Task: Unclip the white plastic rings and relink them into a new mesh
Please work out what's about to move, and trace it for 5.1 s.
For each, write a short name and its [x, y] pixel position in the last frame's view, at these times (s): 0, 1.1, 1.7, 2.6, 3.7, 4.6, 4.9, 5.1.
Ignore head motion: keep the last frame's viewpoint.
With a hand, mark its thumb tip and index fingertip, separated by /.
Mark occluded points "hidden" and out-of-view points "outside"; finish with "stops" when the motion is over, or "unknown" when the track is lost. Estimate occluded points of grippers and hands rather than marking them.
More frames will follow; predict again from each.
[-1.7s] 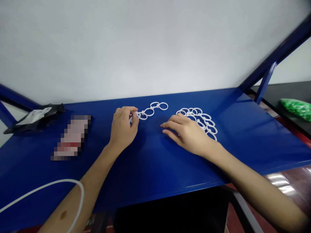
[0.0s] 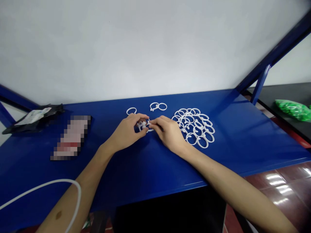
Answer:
white plastic ring: [149, 126] [153, 126] [153, 130] [197, 121] [200, 122] [203, 114] [206, 110] [208, 110]
left hand: [147, 129]/[149, 119] [150, 123]/[152, 120] [152, 126]/[160, 125] [150, 126]/[152, 124] [151, 127]/[152, 125] [172, 128]/[173, 129] [187, 119]/[193, 123] [194, 121]/[197, 123]
right hand: [151, 124]/[149, 124] [153, 122]/[152, 124] [156, 129]/[153, 135] [195, 121]/[195, 122] [197, 122]/[196, 123] [204, 117]/[205, 118] [207, 113]/[206, 114] [209, 112]/[208, 113]

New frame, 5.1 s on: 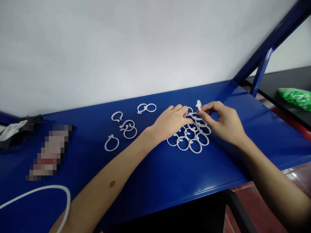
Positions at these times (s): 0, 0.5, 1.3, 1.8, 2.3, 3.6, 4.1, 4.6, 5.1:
white plastic ring: [200, 108] [196, 113] [189, 119] hidden hidden hidden hidden hidden hidden
white plastic ring: [130, 132] [130, 132] [130, 132] [132, 132] [138, 143] [134, 162] [133, 161] [133, 161] [158, 135]
left hand: [186, 122]/[189, 124] [187, 120]/[189, 125] [131, 134]/[131, 129] [129, 137]/[130, 138] [138, 149]/[137, 151] [133, 150]/[134, 150] [133, 149]/[133, 153] [135, 151]/[135, 150] [133, 140]/[136, 136]
right hand: [201, 112]/[200, 112] [198, 116]/[198, 118] [192, 120]/[189, 119] [159, 134]/[156, 128] [138, 139]/[135, 139] [136, 152]/[134, 158] [135, 154]/[133, 157] [134, 154]/[135, 157] [157, 129]/[157, 129]

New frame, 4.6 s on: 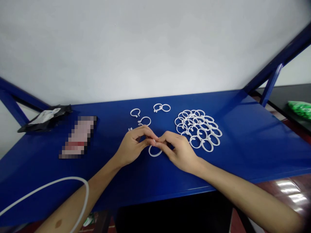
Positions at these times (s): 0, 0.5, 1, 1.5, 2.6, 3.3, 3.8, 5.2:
white plastic ring: [155, 150] [174, 131] [179, 134] stops
white plastic ring: [158, 107] [158, 107] [158, 107] [158, 107] [160, 136] [160, 141] [179, 122] [173, 129]
white plastic ring: [166, 108] [166, 108] [166, 108] [166, 108] [166, 108] [166, 108] [166, 108] [159, 108]
left hand: [159, 140]/[156, 141] [153, 132]/[155, 130] [153, 132]/[155, 133] [155, 120]/[157, 116] [157, 133]/[157, 129] [162, 140]/[164, 139] [152, 129]/[155, 127] [149, 127]/[150, 121]
right hand: [156, 143]/[156, 147] [174, 126]/[173, 126] [179, 127]/[179, 127] [178, 123]/[177, 123] [164, 137]/[162, 128] [165, 143]/[161, 145] [181, 118]/[180, 118] [160, 111]/[161, 112]

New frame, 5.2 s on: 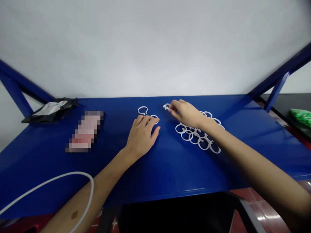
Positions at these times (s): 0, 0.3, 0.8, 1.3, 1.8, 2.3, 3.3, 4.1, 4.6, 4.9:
white plastic ring: [168, 107] [170, 130] [169, 139] [182, 120] [179, 121] stops
white plastic ring: [154, 119] [154, 119] [154, 119] [154, 119] [153, 121] [168, 137] [170, 140] [165, 146] [182, 115] [182, 116]
left hand: [158, 126]/[159, 119] [165, 128]/[167, 128] [166, 136]/[168, 141] [156, 126]/[157, 121] [153, 124]/[153, 124] [167, 134]/[167, 135] [169, 134]/[169, 136] [171, 133]/[170, 136] [149, 116]/[154, 114] [138, 113]/[143, 111]
right hand: [169, 111]/[169, 112] [175, 128]/[172, 129] [173, 140]/[171, 142] [186, 113]/[189, 121] [186, 115]/[191, 122] [173, 131]/[168, 126] [171, 138]/[171, 142] [173, 143]/[167, 141] [185, 112]/[183, 115] [186, 112]/[186, 115]

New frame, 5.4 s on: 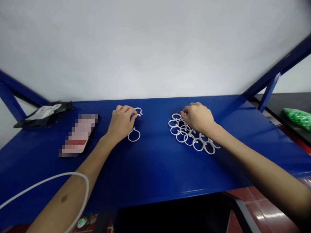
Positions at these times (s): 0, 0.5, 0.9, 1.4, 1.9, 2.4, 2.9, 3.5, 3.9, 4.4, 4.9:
white plastic ring: [138, 111] [161, 138] [162, 142] [160, 142] [157, 148] [182, 114] [177, 111] stops
white plastic ring: [134, 135] [134, 135] [134, 135] [134, 135] [134, 135] [134, 135] [133, 135] [149, 139] [155, 143] stops
left hand: [136, 115]/[137, 116] [156, 135]/[156, 138] [157, 138]/[160, 142] [159, 136]/[163, 138] [158, 139]/[161, 132] [131, 132]/[136, 126] [132, 130]/[132, 126] [148, 133]/[148, 131] [156, 138]/[155, 135] [156, 139]/[157, 137] [156, 139]/[157, 137]
right hand: [183, 111]/[185, 116] [162, 138]/[159, 134] [162, 141]/[164, 145] [165, 141]/[164, 140] [165, 144]/[161, 142] [188, 110]/[187, 113] [188, 112]/[186, 113] [168, 133]/[165, 128] [163, 135]/[161, 136] [183, 116]/[183, 115] [182, 116]/[182, 116]

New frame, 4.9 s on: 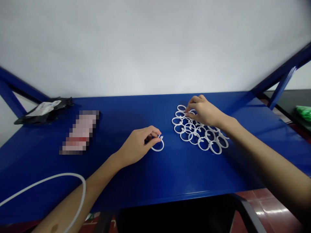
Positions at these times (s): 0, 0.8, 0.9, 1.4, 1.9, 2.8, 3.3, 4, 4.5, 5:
white plastic ring: [157, 144] [157, 145] [157, 145] [157, 145] [157, 146] [159, 144] [166, 141] [169, 152] [165, 142] [182, 120]
left hand: [160, 138]/[161, 136] [160, 138]/[161, 137] [160, 138]/[161, 137] [160, 139]/[161, 137] [161, 139]/[161, 137] [161, 138]/[161, 136] [165, 139]/[165, 135] [170, 143]/[172, 139] [163, 135]/[163, 137] [159, 132]/[162, 129]
right hand: [187, 113]/[186, 114] [189, 110]/[185, 112] [189, 109]/[184, 110] [185, 108]/[183, 109] [192, 107]/[188, 106] [188, 112]/[183, 109] [167, 140]/[165, 142] [169, 147]/[168, 153] [176, 139]/[166, 128] [190, 122]/[185, 121]

